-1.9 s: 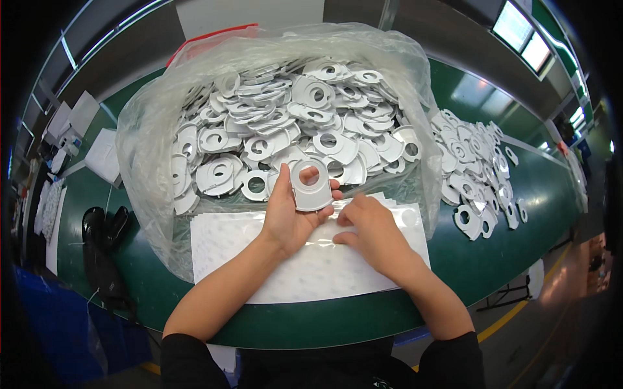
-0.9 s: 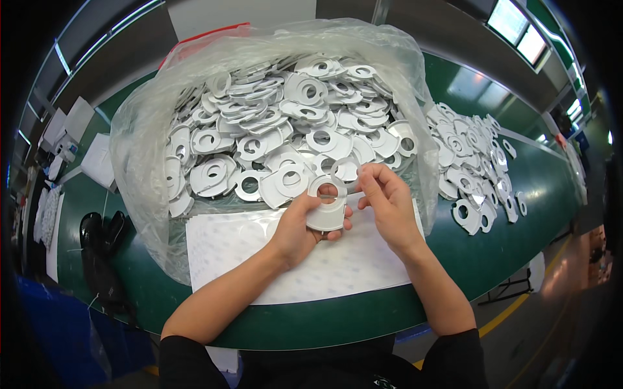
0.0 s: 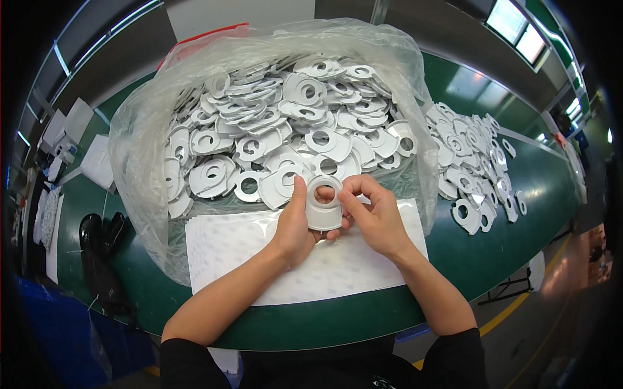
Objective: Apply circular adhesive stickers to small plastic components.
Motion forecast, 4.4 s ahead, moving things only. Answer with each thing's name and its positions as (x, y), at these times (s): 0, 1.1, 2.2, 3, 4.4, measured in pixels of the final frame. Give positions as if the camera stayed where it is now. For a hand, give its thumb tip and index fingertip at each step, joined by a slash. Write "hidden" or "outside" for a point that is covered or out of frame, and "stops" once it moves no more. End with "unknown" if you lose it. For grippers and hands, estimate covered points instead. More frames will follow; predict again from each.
white plastic plate with round hole: (324, 204) (325, 205) (336, 217) (335, 218) hidden
clear circular sticker: (325, 191) (324, 191) (337, 205) (338, 205) hidden
left hand: (295, 175)/(338, 195) (324, 192)/(334, 199) (321, 188)/(346, 187) (312, 178)/(346, 188) (294, 188)/(282, 138)
right hand: (342, 196)/(341, 200) (341, 199)/(345, 198) (346, 194)/(355, 198) (354, 205)/(361, 201) (336, 262)/(335, 246)

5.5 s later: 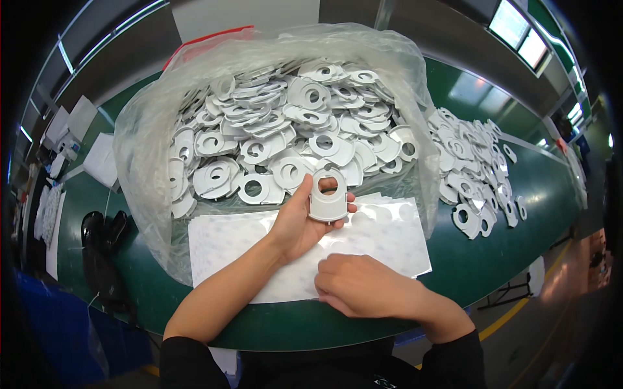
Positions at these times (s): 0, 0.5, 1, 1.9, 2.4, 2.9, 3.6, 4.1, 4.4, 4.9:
white plastic plate with round hole: (328, 196) (329, 202) (329, 202) (328, 203) (328, 203) (332, 208) (338, 218) (336, 215) (336, 217) hidden
clear circular sticker: hidden (333, 190) (331, 191) (330, 190) (328, 190) (332, 196) (341, 205) (340, 203) (341, 206) hidden
left hand: (306, 174)/(338, 183) (304, 177)/(343, 192) (305, 178)/(342, 194) (303, 177)/(338, 194) (328, 187)/(339, 194) (335, 203)/(341, 199) (308, 177)/(358, 210) (304, 172)/(347, 210) (314, 176)/(347, 214) (288, 179)/(290, 164)
right hand: (327, 293)/(333, 286) (354, 191)/(354, 193) (347, 196)/(346, 199) (344, 197)/(345, 200) (346, 200)/(351, 194) (352, 193)/(347, 189) (342, 198)/(362, 207) (349, 209)/(361, 203) (353, 195)/(361, 199) (465, 148)/(458, 140)

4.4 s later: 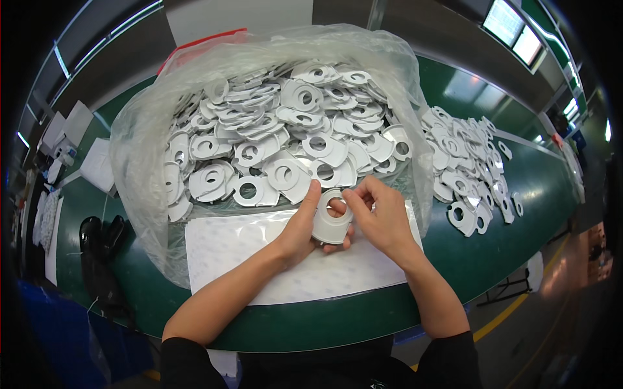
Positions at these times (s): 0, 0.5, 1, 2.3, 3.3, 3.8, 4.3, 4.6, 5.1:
white plastic plate with round hole: (287, 178) (294, 179) (297, 176) (320, 203) stops
clear circular sticker: hidden hidden hidden (339, 184) (324, 195) stops
left hand: (309, 177)/(343, 213) (283, 180)/(285, 166) (277, 185)/(281, 182) (293, 175)/(333, 188) (297, 175)/(340, 195) (296, 176)/(339, 195) unknown
right hand: (348, 195)/(357, 199) (460, 146)/(453, 138) (315, 263)/(313, 245) (355, 187)/(366, 181) (342, 194)/(349, 192) (342, 195)/(349, 193) stops

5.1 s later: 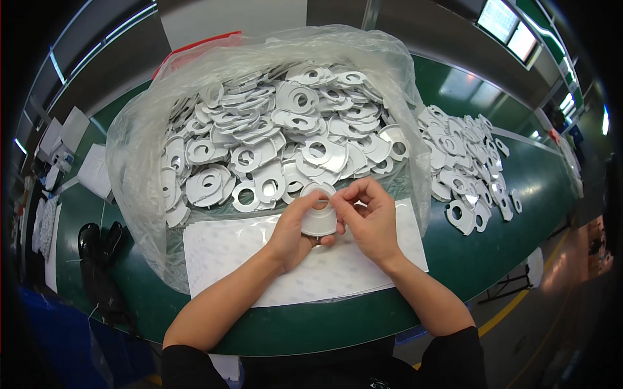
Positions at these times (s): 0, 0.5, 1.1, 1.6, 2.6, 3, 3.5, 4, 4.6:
white plastic plate with round hole: (318, 210) (319, 210) (327, 214) (331, 221) (367, 178) hidden hidden hidden hidden
white plastic plate with round hole: (270, 183) (270, 183) (270, 183) (270, 183) (270, 183) (273, 177) (290, 190) (298, 187) (302, 189)
clear circular sticker: (318, 198) (318, 198) (327, 202) (335, 208) hidden hidden hidden hidden hidden
left hand: (308, 185)/(331, 199) (326, 202)/(329, 200) (328, 197)/(340, 194) (297, 183)/(344, 193) (326, 188)/(342, 197) (281, 203)/(270, 196) (294, 167)/(292, 180) (260, 173)/(299, 169) (270, 174)/(305, 173)
right hand: (336, 201)/(342, 198) (346, 210)/(342, 197) (344, 196)/(340, 196) (329, 208)/(357, 207) (387, 168)/(386, 179) (384, 171)/(382, 159) (317, 243)/(323, 220) (322, 246)/(325, 222) (324, 254)/(329, 248)

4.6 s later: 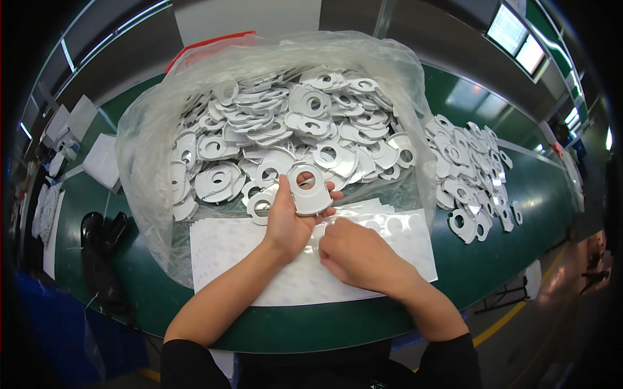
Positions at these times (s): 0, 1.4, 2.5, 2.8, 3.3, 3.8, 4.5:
white plastic plate with round hole: (310, 191) (323, 203) (330, 210) (333, 215) (334, 217) (331, 218) hidden
white plastic plate with round hole: (262, 206) (262, 206) (262, 206) (262, 206) (262, 206) (262, 206) (275, 197)
clear circular sticker: hidden (325, 191) (331, 199) (334, 203) (336, 205) (335, 207) hidden
left hand: (279, 174)/(313, 175) (298, 177)/(339, 197) (331, 206)/(339, 185) (336, 204)/(343, 189) (309, 184)/(343, 187) (304, 177)/(343, 189) (273, 214)/(260, 206)
right hand: (328, 255)/(334, 249) (338, 199)/(339, 200) (347, 196)/(343, 189) (345, 195)/(349, 203) (332, 212)/(361, 209) (349, 201)/(356, 205) (402, 166)/(401, 156)

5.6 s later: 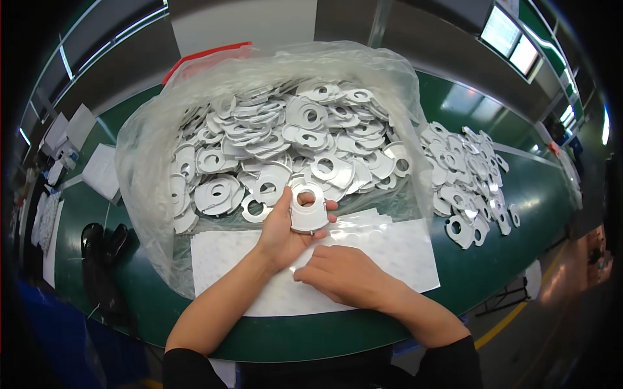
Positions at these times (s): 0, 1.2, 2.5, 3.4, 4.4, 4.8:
white plastic plate with round hole: (309, 208) (322, 219) (321, 219) (318, 220) (335, 233) (330, 229)
clear circular sticker: hidden (324, 209) (323, 208) (318, 208) (339, 222) (333, 219)
left hand: (286, 188)/(312, 198) (297, 191)/(337, 209) (298, 189)/(339, 213) (320, 212)/(326, 198) (312, 201)/(335, 195) (302, 189)/(334, 196)
right hand: (312, 284)/(305, 276) (342, 209)/(351, 201) (338, 210)/(346, 205) (350, 211)/(349, 191) (334, 221)/(362, 225) (346, 219)/(356, 219)

